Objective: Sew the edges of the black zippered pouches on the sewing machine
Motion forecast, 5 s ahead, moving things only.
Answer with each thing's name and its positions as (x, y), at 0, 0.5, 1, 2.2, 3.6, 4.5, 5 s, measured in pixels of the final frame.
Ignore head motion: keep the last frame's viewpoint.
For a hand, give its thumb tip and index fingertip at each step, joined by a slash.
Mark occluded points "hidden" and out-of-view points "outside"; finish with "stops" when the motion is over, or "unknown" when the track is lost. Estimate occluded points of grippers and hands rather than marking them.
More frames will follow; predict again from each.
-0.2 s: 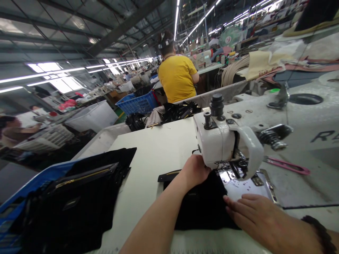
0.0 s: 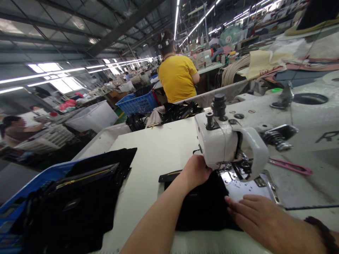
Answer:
black zippered pouch: (201, 202) (200, 197) (205, 191) (191, 183) (189, 174) (187, 164) (186, 163)
left hand: (212, 166)/(216, 166) (210, 163)/(214, 165) (211, 171)/(210, 164) (223, 207)/(228, 200) (219, 198)/(223, 189) (219, 181)/(217, 183) (216, 175)/(216, 174)
right hand: (250, 215)/(228, 216) (243, 205)/(224, 204) (236, 197)/(228, 197) (236, 214)/(237, 216) (231, 203)/(231, 204) (227, 196)/(221, 188) (228, 196)/(218, 182)

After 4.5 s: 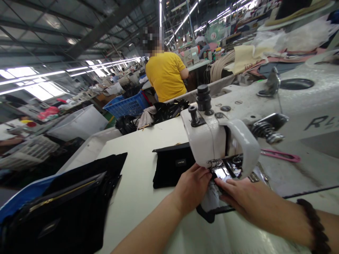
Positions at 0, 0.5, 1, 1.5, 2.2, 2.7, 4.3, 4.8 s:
black zippered pouch: (180, 165) (179, 164) (179, 164) (203, 217) (214, 225) (213, 223) (212, 228) (218, 242)
left hand: (213, 178)/(212, 181) (210, 173)/(210, 171) (209, 173)/(211, 173) (192, 219)/(187, 223) (206, 202)/(206, 183) (213, 212)/(223, 197) outside outside
right hand: (223, 193)/(216, 186) (223, 193)/(213, 180) (223, 193)/(213, 181) (230, 210)/(228, 207) (233, 232)/(219, 223) (240, 231)/(226, 225) outside unknown

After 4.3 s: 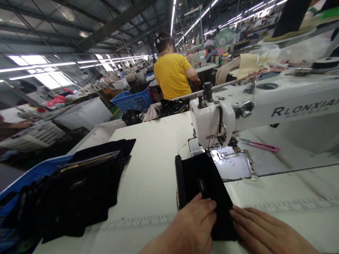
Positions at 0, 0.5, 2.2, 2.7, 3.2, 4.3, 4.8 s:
black zippered pouch: (204, 190) (207, 195) (207, 194) (204, 192) (201, 179) (193, 153) (190, 145)
left hand: (214, 227)/(222, 215) (223, 236)/(233, 222) (238, 253)/(236, 246) (229, 236)/(231, 231) (222, 219)/(223, 212) (209, 179)/(212, 172) (206, 167)/(208, 161)
right hand: (260, 246)/(232, 233) outside (270, 253)/(250, 243) unknown

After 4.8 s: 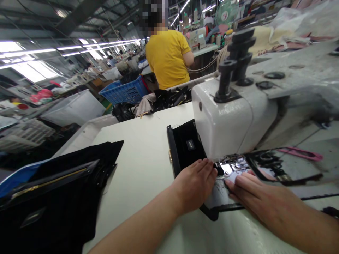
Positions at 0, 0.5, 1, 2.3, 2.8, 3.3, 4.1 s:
black zippered pouch: (192, 150) (189, 146) (183, 166) (190, 205) (187, 196) (188, 194) (189, 188)
left hand: (214, 182)/(216, 171) (212, 172)/(213, 164) (223, 183)/(214, 169) outside/(232, 201) (234, 236)/(230, 202) (234, 218)/(229, 192) (233, 216)/(229, 197)
right hand: (241, 193)/(227, 190) (239, 192)/(227, 190) (242, 190)/(234, 199) (262, 245)/(252, 243) unknown

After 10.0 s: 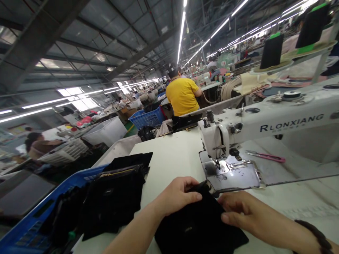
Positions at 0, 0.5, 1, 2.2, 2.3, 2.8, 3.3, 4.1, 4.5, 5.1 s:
black zippered pouch: (197, 224) (203, 225) (200, 220) (188, 207) (189, 207) (201, 207) (204, 200) (206, 183) (208, 186) (207, 188)
left hand: (206, 199)/(203, 191) (206, 204)/(204, 192) (205, 190)/(199, 190) (193, 172)/(189, 180) (194, 172)/(190, 180) (208, 174)/(210, 178) (211, 171)/(212, 174) unknown
right hand: (219, 215)/(231, 224) (228, 221)/(254, 236) (219, 212)/(237, 224) (221, 208)/(225, 213) (222, 210)/(227, 213) (235, 211)/(220, 193) (231, 191)/(224, 197) (229, 180)/(222, 183) (236, 185)/(224, 187) (241, 192)/(224, 189)

